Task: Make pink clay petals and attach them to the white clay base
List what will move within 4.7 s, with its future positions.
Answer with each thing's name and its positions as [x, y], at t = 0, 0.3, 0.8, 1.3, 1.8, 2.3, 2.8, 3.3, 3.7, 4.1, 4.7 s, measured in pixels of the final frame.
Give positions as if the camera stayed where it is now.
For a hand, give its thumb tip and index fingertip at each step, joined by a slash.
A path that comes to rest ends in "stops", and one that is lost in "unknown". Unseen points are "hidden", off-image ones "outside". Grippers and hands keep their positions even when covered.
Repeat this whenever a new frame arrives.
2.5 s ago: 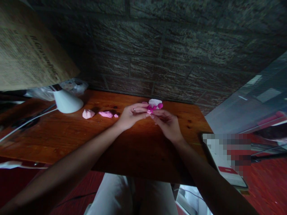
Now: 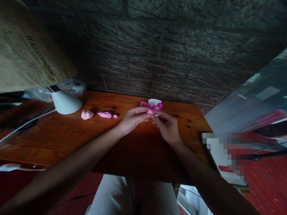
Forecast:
small pink clay rosebud: [150, 112] [149, 112] [148, 111] [148, 112] [149, 113] [151, 112] [151, 113] [152, 113] [152, 113] [152, 114] [151, 118]

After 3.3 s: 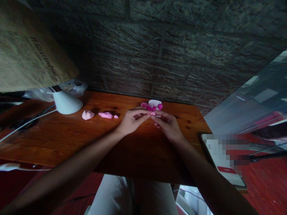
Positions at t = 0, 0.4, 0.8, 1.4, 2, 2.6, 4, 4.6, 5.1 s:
small pink clay rosebud: [152, 113] [153, 113] [153, 114] [152, 118] [152, 116] [150, 115] [149, 112] [142, 105] [141, 105]
left hand: [151, 116]/[153, 114] [151, 117]/[153, 115] [151, 115]/[152, 114] [150, 117]/[153, 113] [150, 114]/[151, 114] [150, 114]/[148, 114] [148, 112]/[150, 115] [141, 110]/[140, 104] [142, 110]/[141, 105]
right hand: [150, 118]/[150, 114] [151, 117]/[150, 115] [151, 117]/[152, 114] [149, 121]/[149, 114] [150, 120]/[149, 115] [154, 117]/[150, 115] [151, 117]/[152, 114] [144, 104]/[143, 104] [143, 105]/[141, 105]

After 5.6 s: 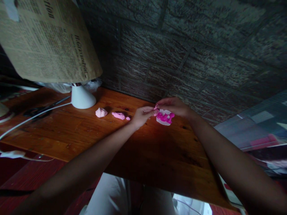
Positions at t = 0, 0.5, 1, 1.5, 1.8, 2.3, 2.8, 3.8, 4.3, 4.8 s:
small pink clay rosebud: [157, 109] [157, 108] [161, 112] [162, 113] [162, 113] [162, 115] [163, 114] [161, 113] [163, 113] [158, 107]
left hand: [158, 111]/[159, 110] [158, 109]/[157, 110] [161, 113]/[160, 114] [162, 115]/[160, 116] [161, 112]/[161, 117] [163, 117]/[161, 118] [162, 116]/[161, 114] [161, 112]/[160, 113] [163, 115]/[161, 115] [154, 116]/[151, 105]
right hand: [157, 108]/[155, 108] [156, 107]/[155, 104] [161, 112]/[160, 108] [162, 114]/[160, 110] [163, 113]/[162, 110] [162, 114]/[160, 112] [165, 113]/[163, 111] [164, 113]/[162, 112] [163, 115]/[162, 111] [160, 108]/[158, 105]

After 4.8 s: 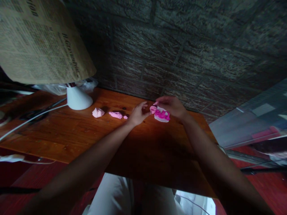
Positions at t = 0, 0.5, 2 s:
left hand: [151, 113]/[148, 102] [151, 114]/[151, 105] [150, 114]/[152, 107]
right hand: [156, 105]/[154, 103] [153, 109]/[149, 108] [154, 109]/[150, 110]

